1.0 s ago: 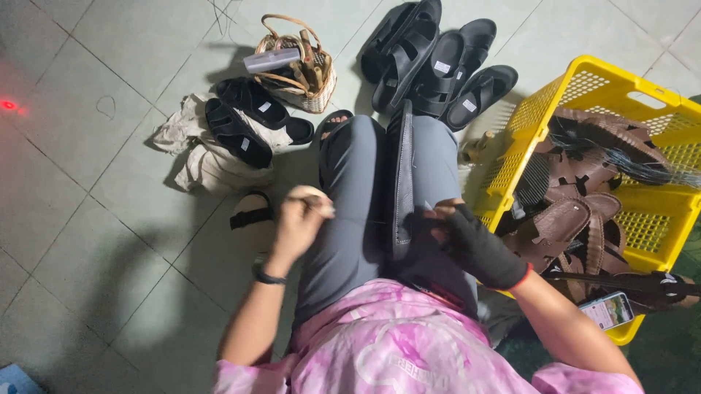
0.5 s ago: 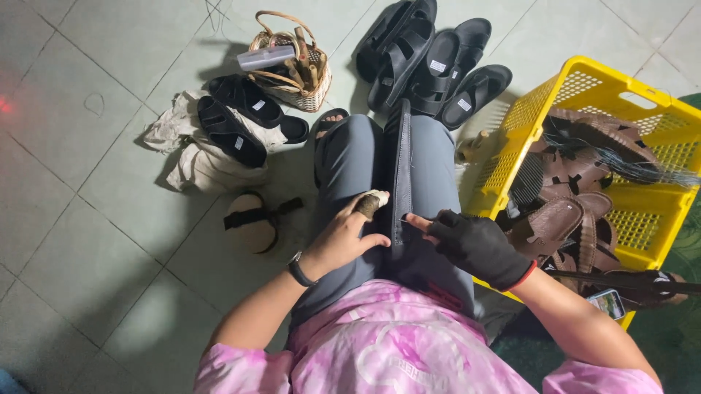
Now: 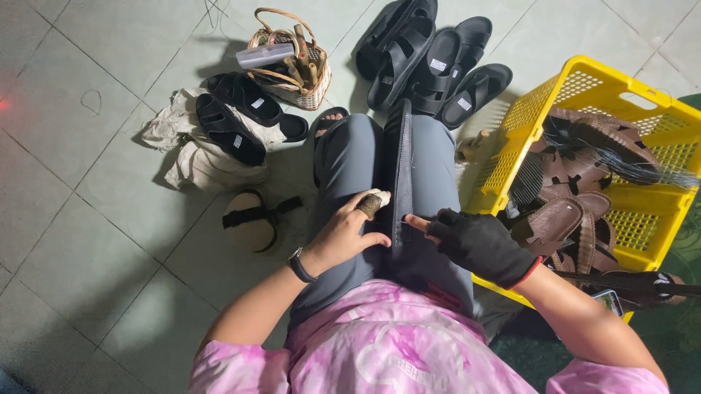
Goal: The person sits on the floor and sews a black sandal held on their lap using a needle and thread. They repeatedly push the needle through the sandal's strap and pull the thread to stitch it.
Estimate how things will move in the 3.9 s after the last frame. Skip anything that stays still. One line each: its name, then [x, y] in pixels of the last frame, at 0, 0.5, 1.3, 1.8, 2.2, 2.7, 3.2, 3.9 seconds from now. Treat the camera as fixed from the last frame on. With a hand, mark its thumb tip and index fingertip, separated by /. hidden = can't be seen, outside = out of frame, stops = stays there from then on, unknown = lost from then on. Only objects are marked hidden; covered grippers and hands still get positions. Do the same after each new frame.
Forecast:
sewing awl needle: [409, 221] [406, 226] [405, 234] [429, 247] [421, 240] [410, 231] [436, 232] [419, 233]
thin dark thread: hidden hidden [391, 237] [418, 248] [414, 244] [409, 239] [404, 235] [354, 219]
left hand: [393, 244]/[382, 206] [402, 249]/[393, 203] [387, 244]/[386, 223] [411, 246]/[396, 250] [405, 260]/[395, 258] [395, 246]/[380, 252] [386, 237]/[380, 238] [329, 197]/[321, 183]
right hand: [433, 237]/[409, 215] [418, 247]/[412, 226] [425, 252]/[417, 234] [451, 274]/[443, 256] [499, 218]/[495, 207] [428, 256]/[420, 221] [415, 250]/[417, 246] [432, 247]/[419, 217]

